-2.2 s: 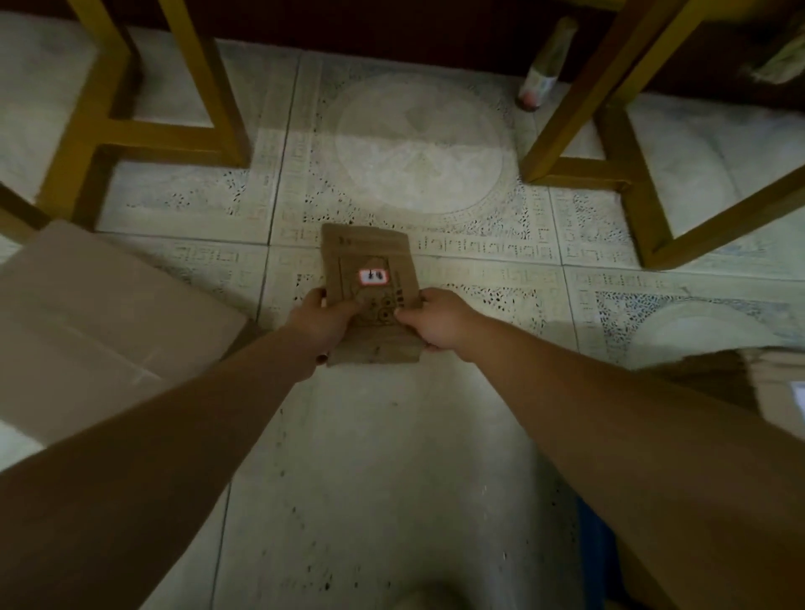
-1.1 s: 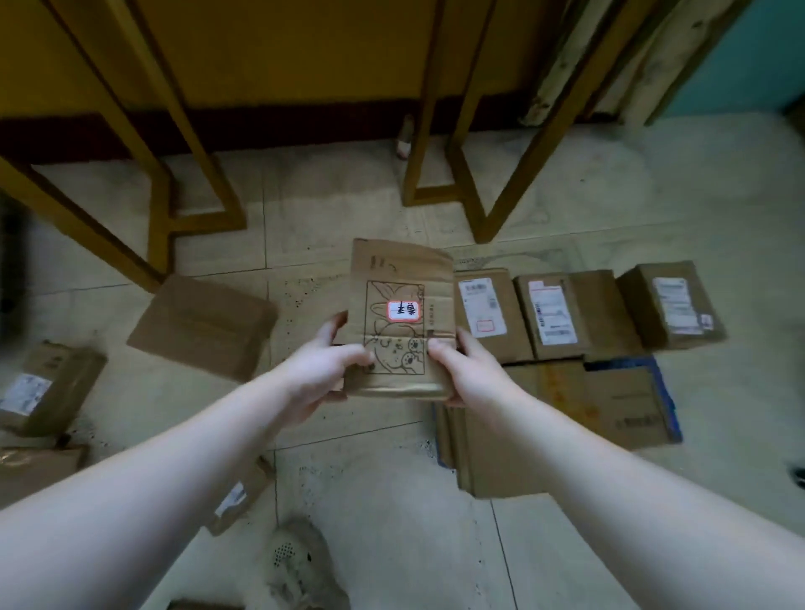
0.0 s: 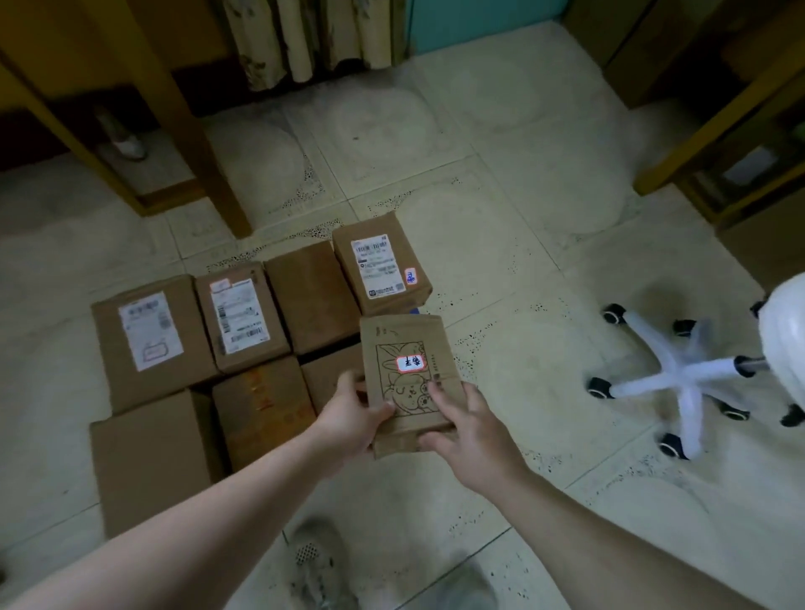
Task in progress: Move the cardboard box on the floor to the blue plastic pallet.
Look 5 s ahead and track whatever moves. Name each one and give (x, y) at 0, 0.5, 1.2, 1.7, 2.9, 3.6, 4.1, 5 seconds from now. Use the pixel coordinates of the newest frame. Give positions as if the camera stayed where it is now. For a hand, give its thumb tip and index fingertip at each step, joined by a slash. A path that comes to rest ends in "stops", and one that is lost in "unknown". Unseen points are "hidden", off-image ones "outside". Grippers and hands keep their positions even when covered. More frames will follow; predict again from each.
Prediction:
small cardboard box with cartoon drawing: (409, 377) (441, 361) (420, 364) (406, 351) stops
left hand: (394, 399)/(374, 379) (441, 376)/(428, 361) (396, 413)/(374, 379) (372, 418)/(345, 385) outside outside outside outside
right hand: (417, 432)/(430, 378) (472, 390)/(466, 353) (449, 400)/(441, 370) (432, 400)/(425, 368) outside outside outside outside

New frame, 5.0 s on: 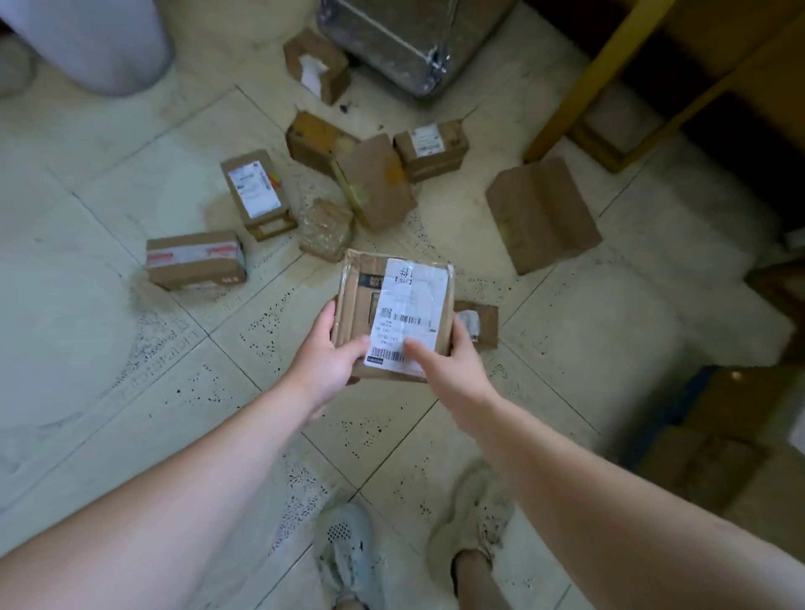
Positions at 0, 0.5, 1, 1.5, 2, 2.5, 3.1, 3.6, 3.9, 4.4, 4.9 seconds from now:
square taped box with large white label: (394, 314) (597, 401) outside outside outside outside outside stops
left hand: (367, 339)/(343, 298) (585, 439)/(590, 387) outside outside outside outside outside outside (796, 597)/(744, 506) (620, 385)/(573, 326) (456, 242)/(417, 200)
right hand: (406, 342)/(424, 316) (656, 468)/(656, 447) outside outside outside outside outside outside outside (785, 409)/(777, 361) (616, 256)/(626, 226)

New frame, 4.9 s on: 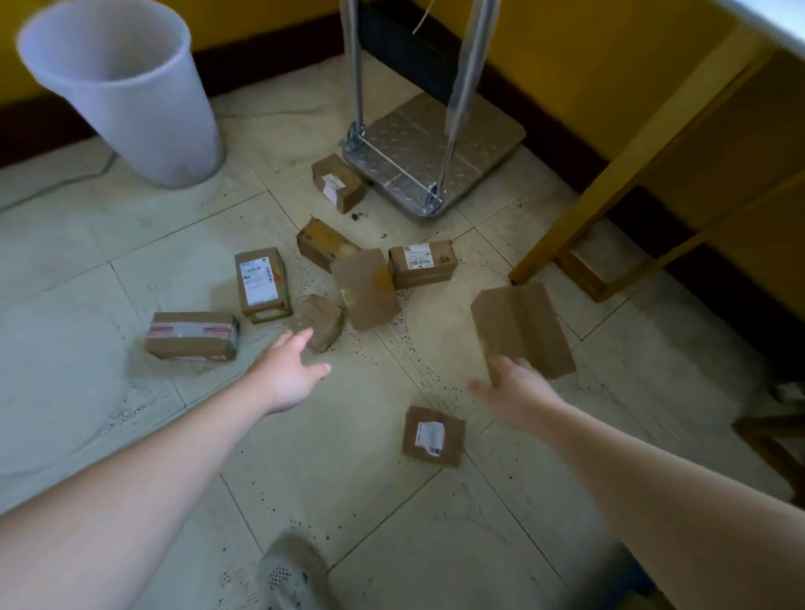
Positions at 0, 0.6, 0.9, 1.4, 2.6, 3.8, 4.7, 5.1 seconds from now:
flat cardboard box with orange tape patch: (366, 288) (366, 288) (366, 288) (354, 286) (372, 151) hidden hidden hidden
left hand: (327, 358)/(307, 320) (278, 227)/(267, 203) (310, 229)/(300, 211) (339, 262)/(333, 252) (310, 86)/(305, 71) unknown
right hand: (468, 376)/(488, 349) (366, 252)/(388, 247) (366, 255)/(388, 258) (342, 276)/(360, 286) (396, 108)/(421, 129) unknown

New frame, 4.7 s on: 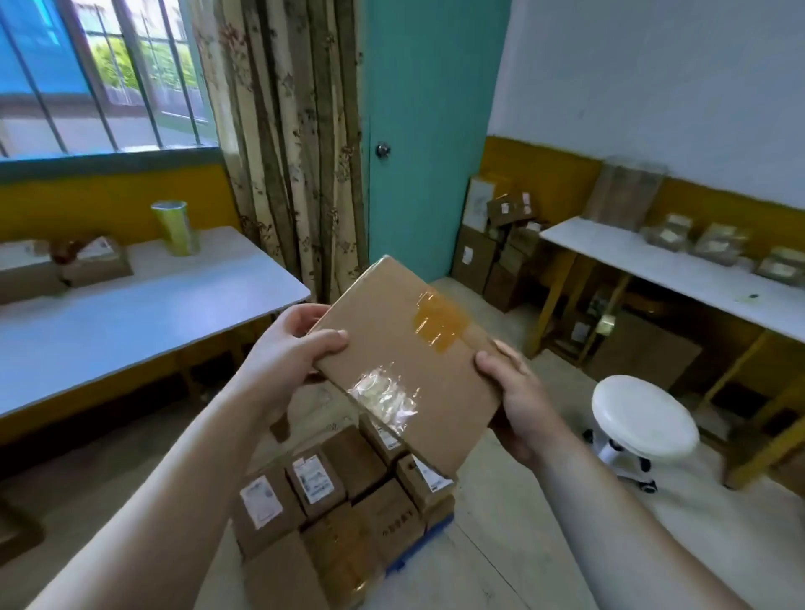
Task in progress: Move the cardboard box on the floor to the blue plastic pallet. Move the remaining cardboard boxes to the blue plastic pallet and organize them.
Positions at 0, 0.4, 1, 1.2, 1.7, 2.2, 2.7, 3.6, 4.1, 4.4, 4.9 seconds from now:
flat cardboard box with orange tape patch: (409, 365) (417, 318) (390, 324) (373, 342) (351, 404) (348, 441) (351, 443) (372, 450) (372, 450) hidden hidden
left hand: (347, 326)/(332, 304) (419, 333)/(388, 319) (390, 337)/(371, 319) (389, 359)/(361, 333) (355, 411)/(335, 404) (348, 453)/(352, 449) (350, 465)/(335, 455) (339, 445)/(309, 433) (303, 497)/(241, 492) outside unknown
right hand: (473, 349)/(477, 333) (474, 315)/(474, 306) (417, 351)/(408, 309) (397, 362)/(386, 328) (368, 413)/(359, 391) (368, 452)/(357, 427) (373, 453)/(362, 430) (386, 423)/(385, 405) (366, 419)/(347, 389) (269, 507)/(239, 462) outside

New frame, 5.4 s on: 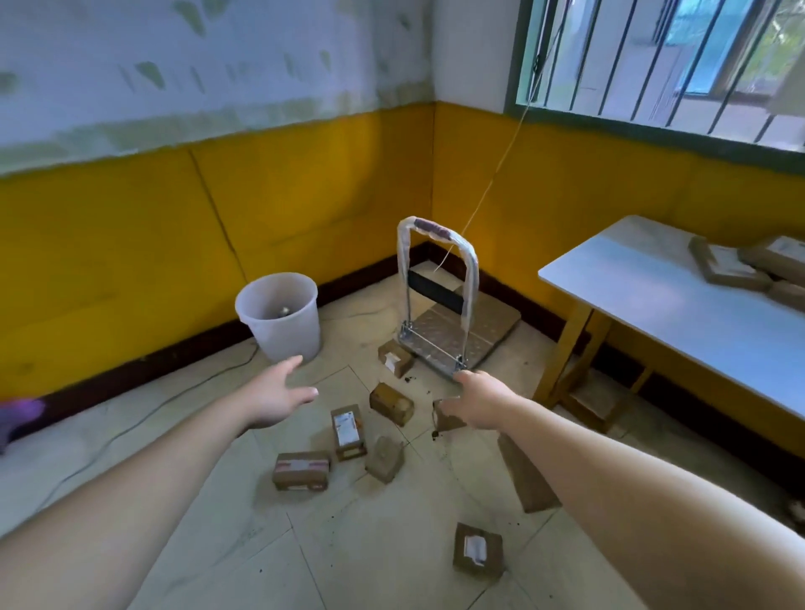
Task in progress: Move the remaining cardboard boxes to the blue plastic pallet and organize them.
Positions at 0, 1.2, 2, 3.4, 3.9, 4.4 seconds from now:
oblong taped box with white and yellow label: (395, 358) (395, 358) (395, 358) (386, 328) (375, 242) (342, 235)
left hand: (318, 385)/(301, 349) (322, 247)/(324, 234) (352, 275)/(353, 270) (373, 304)/(373, 302) (346, 201)/(349, 215) (292, 204)/(304, 204)
right hand: (437, 399)/(451, 379) (383, 268)/(402, 268) (379, 289)/(394, 291) (396, 309)/(405, 316) (377, 213)/(403, 220) (325, 207)/(344, 222)

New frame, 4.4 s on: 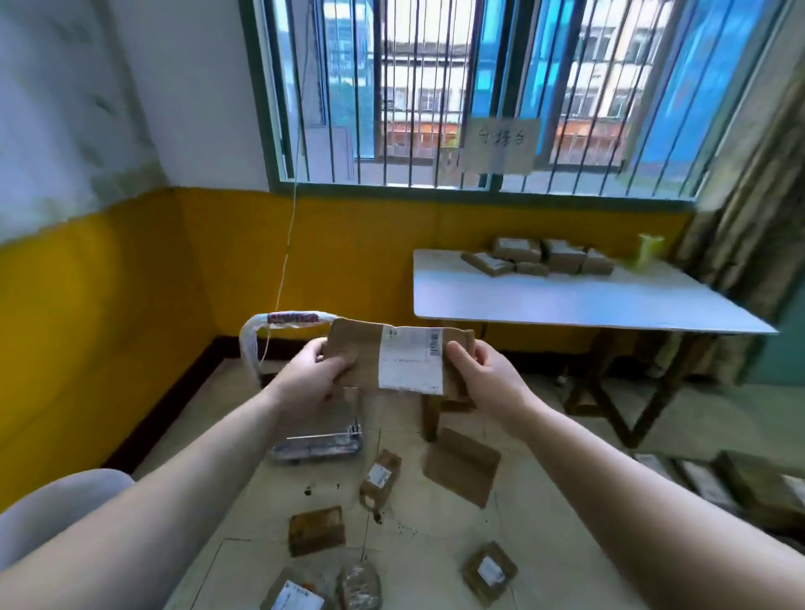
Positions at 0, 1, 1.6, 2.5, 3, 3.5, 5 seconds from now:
oblong taped box with white and yellow label: (399, 358) outside outside outside outside outside hidden
left hand: (356, 352)/(354, 344) outside outside outside outside outside (545, 558)/(484, 544)
right hand: (446, 336)/(442, 343) outside outside outside outside outside (607, 452)/(577, 431)

